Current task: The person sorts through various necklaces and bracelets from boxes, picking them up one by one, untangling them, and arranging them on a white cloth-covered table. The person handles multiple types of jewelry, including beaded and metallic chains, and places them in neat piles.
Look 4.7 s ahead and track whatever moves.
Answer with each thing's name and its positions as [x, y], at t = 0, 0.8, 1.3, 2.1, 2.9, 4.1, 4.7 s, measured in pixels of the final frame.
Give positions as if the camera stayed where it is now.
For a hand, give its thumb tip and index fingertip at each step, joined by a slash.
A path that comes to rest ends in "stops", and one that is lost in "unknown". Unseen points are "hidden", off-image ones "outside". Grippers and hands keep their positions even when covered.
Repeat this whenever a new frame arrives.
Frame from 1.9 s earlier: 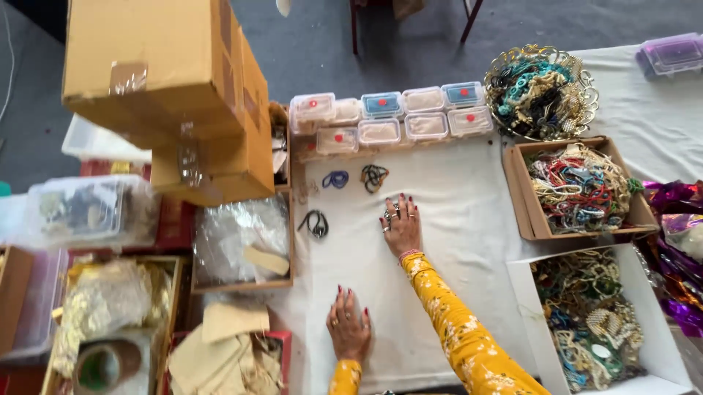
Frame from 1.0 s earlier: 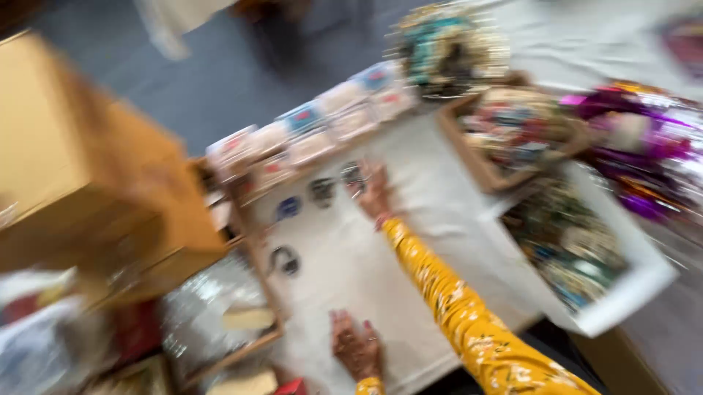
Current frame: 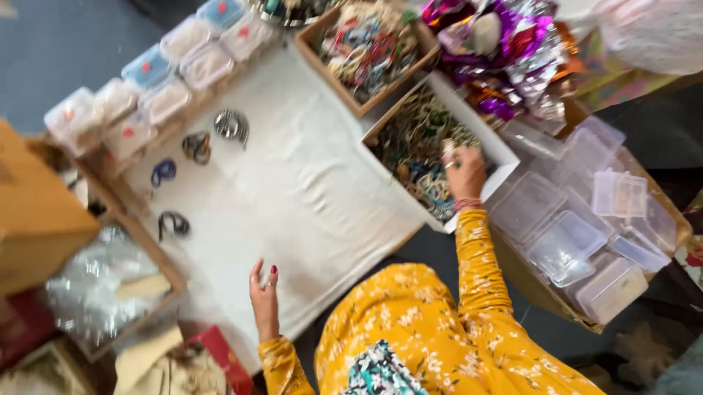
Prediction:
gold and pearl necklace: [450, 153] [309, 201] [319, 228] [257, 267] [282, 249] stops
left hand: [276, 269]/[260, 260] [303, 276]/[319, 263] [272, 274]/[272, 266] [205, 304]/[210, 293] [279, 271]/[256, 263] [279, 274]/[262, 271] [286, 278]/[261, 270]
right hand: [446, 156]/[455, 153] [288, 253]/[280, 242] [309, 307]/[298, 301] [297, 213]/[315, 205] [329, 212]/[324, 196] [304, 209]/[305, 201] [309, 229]/[293, 218]

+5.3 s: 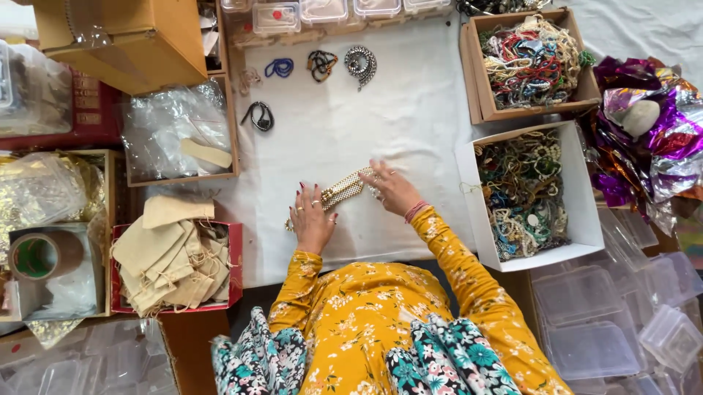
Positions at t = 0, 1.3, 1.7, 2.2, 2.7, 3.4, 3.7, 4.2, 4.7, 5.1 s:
gold and pearl necklace: [343, 190] [346, 173] [345, 178] [351, 171] [353, 177] [356, 181] [352, 181] [354, 184] [360, 173] [332, 144]
left hand: [335, 216]/[316, 186] [360, 228]/[339, 188] [358, 227]/[339, 188] [368, 226]/[347, 189] [371, 228]/[350, 189] [368, 232]/[343, 194] [369, 234]/[347, 197] [371, 215]/[333, 185] [369, 188]/[365, 162] [347, 162]/[348, 139]
right hand: [379, 196]/[360, 172] [351, 186]/[356, 157] [360, 204]/[345, 171] [359, 178]/[353, 152] [355, 188]/[348, 159] [366, 188]/[363, 155] [358, 197]/[357, 174] [379, 194]/[380, 180] [411, 191]/[401, 189] [411, 189]/[399, 187]

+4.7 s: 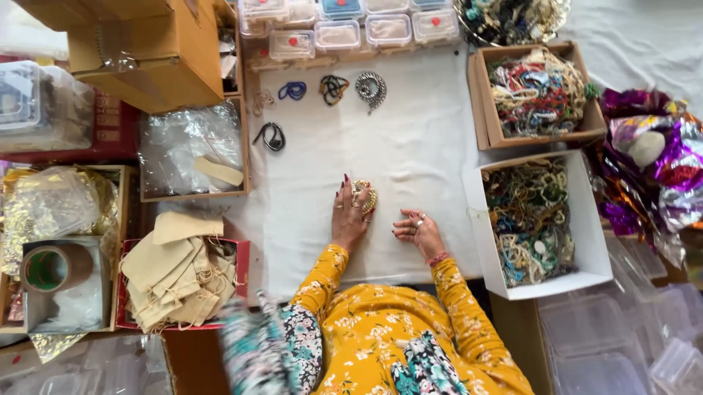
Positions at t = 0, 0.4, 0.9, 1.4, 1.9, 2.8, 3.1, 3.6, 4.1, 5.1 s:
gold and pearl necklace: [362, 196] [337, 169] [311, 117] [310, 111] [308, 122] [314, 119] stops
left hand: [372, 210]/[368, 186] [350, 185]/[352, 163] [324, 124]/[322, 112] [321, 133]/[319, 113] [324, 159]/[300, 135] [327, 170]/[297, 149] [341, 207]/[323, 184] [350, 205]/[336, 181] [348, 217]/[335, 193] [339, 200]/[346, 192]
right hand: [413, 214]/[403, 211] [413, 212]/[402, 210] [416, 208]/[405, 209] [416, 210]/[405, 209] [415, 216]/[404, 214] [418, 224]/[406, 223] [414, 220]/[403, 219] [549, 208]/[550, 206] [579, 215]/[581, 217] [419, 177]/[411, 176]

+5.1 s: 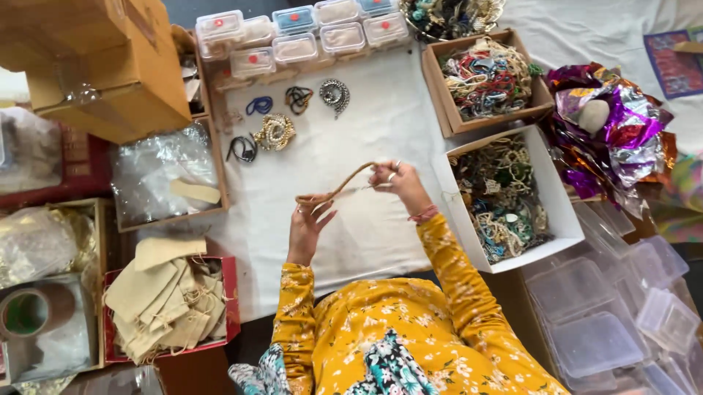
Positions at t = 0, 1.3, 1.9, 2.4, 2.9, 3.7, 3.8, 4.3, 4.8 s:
brown rope necklace: [335, 189] [353, 203] [352, 201] [353, 205] [355, 203] [358, 204] [353, 202] [260, 180] [244, 190]
left hand: [310, 203]/[316, 195] [347, 209]/[337, 202] [349, 215]/[338, 205] [348, 213]/[336, 202] [342, 208]/[334, 186] [360, 213]/[355, 187] [363, 216]/[358, 190] [267, 179]/[258, 162] [276, 192]/[255, 177]
right hand: [381, 169]/[374, 170] [358, 211]/[350, 189] [352, 203]/[359, 187] [354, 208]/[361, 193] [351, 213]/[357, 190] [365, 216]/[363, 202] [374, 213]/[370, 199] [379, 209]/[375, 192] [381, 217]/[380, 204]

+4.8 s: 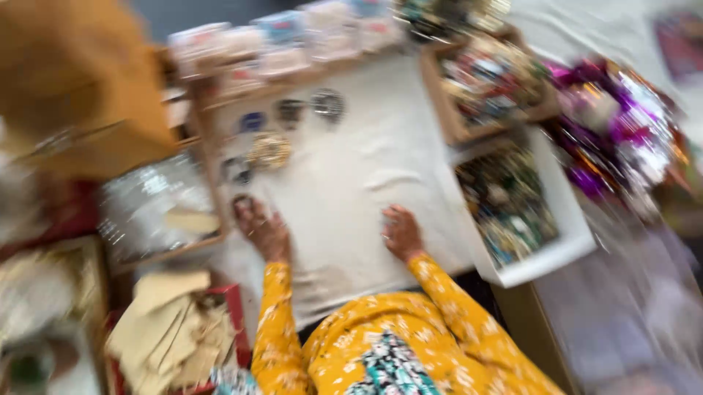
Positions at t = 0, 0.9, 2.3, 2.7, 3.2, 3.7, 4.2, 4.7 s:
short white pearl strand: hidden hidden [505, 226] [540, 227] [389, 224] [340, 234] [320, 229] [314, 231]
long white pearl strand: hidden hidden [512, 226] [551, 227] [395, 225] [368, 209] [393, 186] [401, 186]
left hand: [276, 213]/[254, 200] [337, 250]/[343, 233] [341, 252]/[333, 231] [341, 252]/[333, 230] [367, 249]/[344, 215] [319, 233]/[313, 226] [283, 239]/[279, 234] [279, 248]/[273, 242]
right hand: [387, 230]/[385, 217] [524, 217]/[533, 210] [499, 227]/[500, 218] [560, 228]/[565, 217] [407, 215]/[404, 203] [391, 186]/[390, 181] [415, 179]/[415, 170] [357, 221]/[351, 214]

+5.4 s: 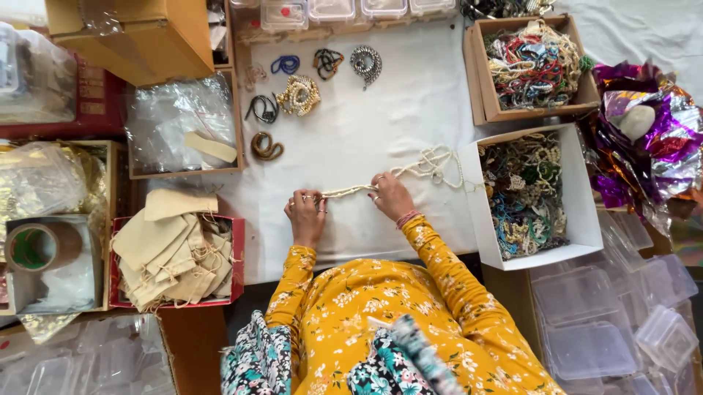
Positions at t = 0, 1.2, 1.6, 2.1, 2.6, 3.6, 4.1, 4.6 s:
short white pearl strand: [346, 192] [346, 184] [344, 188] [349, 183] [349, 183] [354, 183] [328, 160] [302, 136]
left hand: [325, 201]/[318, 193] [329, 203]/[322, 193] [329, 205]/[321, 195] [337, 205]/[332, 191] [338, 204]/[334, 191] [347, 206]/[344, 193] [370, 208]/[368, 177] [331, 150]/[308, 123]
right hand: [370, 193]/[375, 184] [363, 179]/[370, 177] [362, 192]/[361, 182] [360, 192]/[359, 179] [363, 189]/[359, 177] [377, 191]/[378, 190] [390, 196]/[390, 193] [391, 193]/[390, 192]

